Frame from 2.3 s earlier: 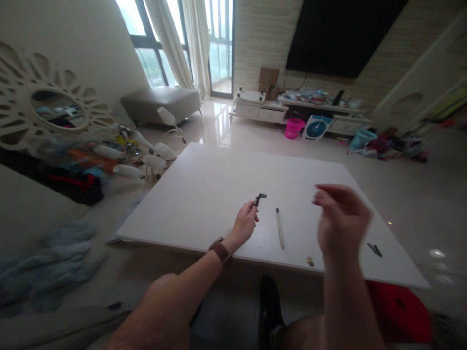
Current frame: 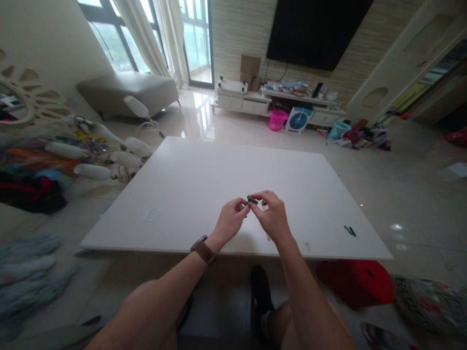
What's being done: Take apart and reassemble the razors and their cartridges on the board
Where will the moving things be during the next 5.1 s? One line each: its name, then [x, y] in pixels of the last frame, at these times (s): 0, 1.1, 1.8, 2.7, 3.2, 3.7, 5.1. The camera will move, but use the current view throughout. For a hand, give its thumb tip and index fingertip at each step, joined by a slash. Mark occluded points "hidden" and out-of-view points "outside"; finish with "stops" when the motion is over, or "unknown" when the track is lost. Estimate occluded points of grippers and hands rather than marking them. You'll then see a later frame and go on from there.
black and silver razor handle: [246, 208] [243, 218] [247, 210] [249, 208] [244, 211] [245, 207] [240, 199]
right hand: [252, 202]/[249, 199] [255, 201]/[251, 197] [273, 191]/[262, 191] [267, 195]/[260, 194] [253, 198]/[256, 196] stops

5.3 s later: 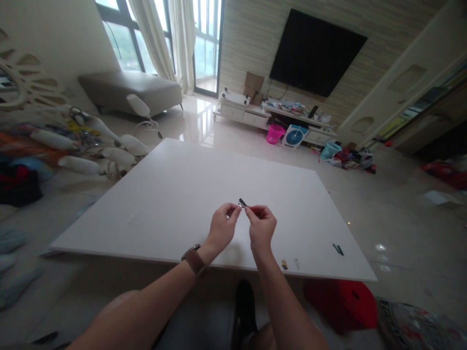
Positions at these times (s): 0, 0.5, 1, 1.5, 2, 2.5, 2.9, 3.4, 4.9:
black and silver razor handle: [233, 211] [237, 212] [236, 213] [236, 213] [231, 207] [232, 208] [231, 209] [233, 210] [236, 225]
right hand: [247, 207]/[250, 209] [253, 207]/[251, 207] [251, 207]/[250, 209] [250, 206]/[250, 209] [251, 206]/[251, 208] [245, 210]/[246, 209] [243, 211]/[241, 210] [240, 212]/[242, 209] [326, 240]/[332, 240]

